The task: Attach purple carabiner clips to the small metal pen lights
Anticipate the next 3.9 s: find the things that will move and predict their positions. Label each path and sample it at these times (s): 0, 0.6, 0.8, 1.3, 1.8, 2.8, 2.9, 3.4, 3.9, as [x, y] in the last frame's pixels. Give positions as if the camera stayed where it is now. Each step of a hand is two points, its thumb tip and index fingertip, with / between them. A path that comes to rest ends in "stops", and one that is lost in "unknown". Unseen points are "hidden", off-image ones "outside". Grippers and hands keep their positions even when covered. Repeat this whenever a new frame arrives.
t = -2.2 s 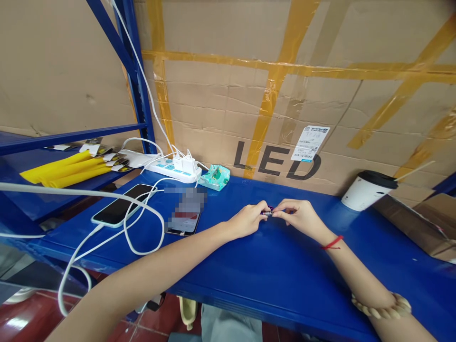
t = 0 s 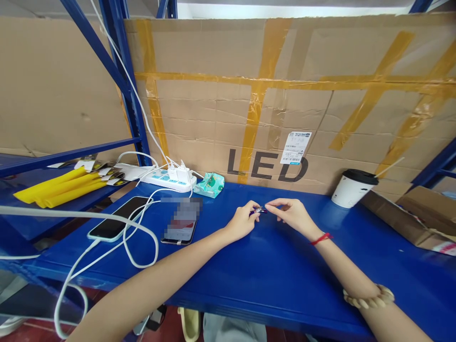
purple metal pen light: [255, 212] [257, 215] [255, 212] [256, 216] [256, 217] [254, 209] [251, 205] [248, 203] [242, 200]
small metal ring: [263, 210] [263, 213] [264, 215] [264, 218] [262, 221] [258, 227] [258, 227] hidden hidden
left hand: [259, 213]/[262, 210] [260, 218]/[265, 217] [258, 215]/[263, 213] [262, 218]/[263, 218] [262, 219]/[265, 216] [257, 209]/[260, 208] [254, 205]/[257, 204] [254, 205]/[253, 204] [246, 200]/[247, 200]
right hand: [265, 207]/[265, 209] [259, 215]/[265, 221] [259, 212]/[263, 215] [264, 213]/[267, 215] [263, 214]/[266, 220] [261, 219]/[260, 221] [263, 218]/[261, 218] [247, 232]/[246, 230] [243, 229]/[245, 231]

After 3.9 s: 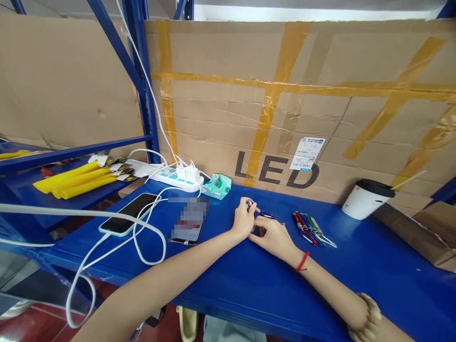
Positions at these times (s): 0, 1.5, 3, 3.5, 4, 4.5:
purple metal pen light: [249, 203] [258, 206] [272, 217] [272, 219] [274, 216] [271, 214]
left hand: [254, 204]/[255, 204] [265, 206]/[267, 209] [275, 219]/[280, 221] [272, 220]/[275, 221] [275, 218]/[278, 217] [272, 216]/[278, 214]
right hand: [250, 233]/[251, 235] [278, 205]/[278, 204] [280, 217]/[281, 219] [277, 218]/[277, 222] [280, 218]/[281, 225] [277, 215]/[278, 214]

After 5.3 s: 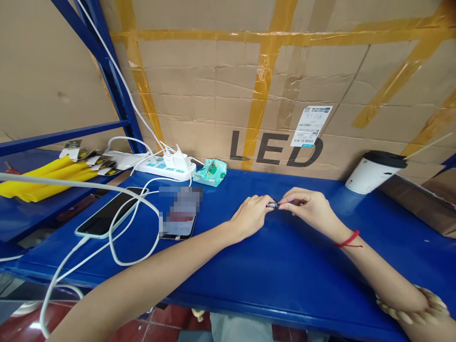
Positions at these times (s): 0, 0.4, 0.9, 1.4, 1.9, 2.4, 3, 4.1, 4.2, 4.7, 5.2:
left hand: [271, 208]/[273, 208] [270, 208]/[271, 207] [271, 208]/[272, 208] [275, 212]/[277, 210] [274, 210]/[276, 209] [276, 207]/[285, 204] [274, 206]/[280, 207] [275, 213]/[279, 213] stops
right hand: [278, 204]/[280, 206] [276, 204]/[279, 207] [277, 205]/[278, 208] [279, 209]/[281, 212] [279, 206]/[286, 215] [279, 203]/[287, 212] [281, 204]/[281, 203] [279, 208]/[281, 211] [279, 208]/[281, 211] [279, 214]/[283, 217] [277, 213]/[282, 218]

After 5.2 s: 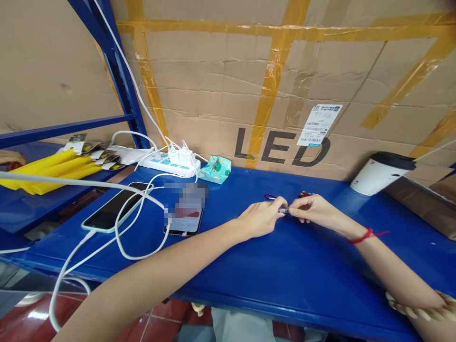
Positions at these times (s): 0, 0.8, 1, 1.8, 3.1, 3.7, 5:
left hand: [283, 214]/[287, 209] [284, 213]/[286, 208] [286, 214]/[285, 209] [285, 214]/[286, 214] [288, 209]/[287, 213] [287, 214]/[287, 219] [280, 206]/[283, 210]
right hand: [284, 211]/[288, 216] [285, 210]/[288, 214] [285, 210]/[289, 213] [285, 209]/[288, 213] [289, 207]/[287, 206] [289, 212]/[291, 219] [282, 203]/[287, 215]

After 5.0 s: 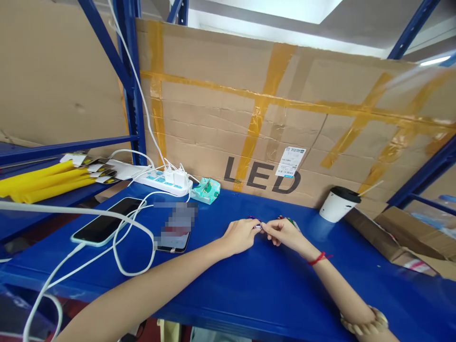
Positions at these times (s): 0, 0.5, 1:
purple metal pen light: [257, 226] [256, 222] [248, 223]
left hand: [259, 228]/[262, 231] [258, 223]/[262, 226] [250, 223]/[253, 228]
right hand: [260, 225]/[265, 237] [258, 218]/[252, 217] [252, 223]/[248, 221]

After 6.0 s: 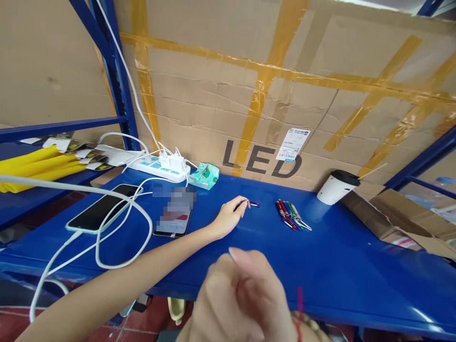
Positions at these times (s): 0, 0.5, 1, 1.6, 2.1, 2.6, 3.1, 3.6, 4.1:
purple metal pen light: [240, 204] [246, 209] [241, 220] [242, 231] [240, 226] [241, 228] [240, 226] [240, 220] [237, 216]
left hand: [246, 201]/[250, 208] [252, 209]/[250, 219] [248, 220]/[247, 231] [242, 231]/[246, 241] [240, 227]/[241, 234] [237, 231]/[238, 235] [235, 228]/[235, 232] [238, 222]/[242, 220] [237, 218]/[242, 217]

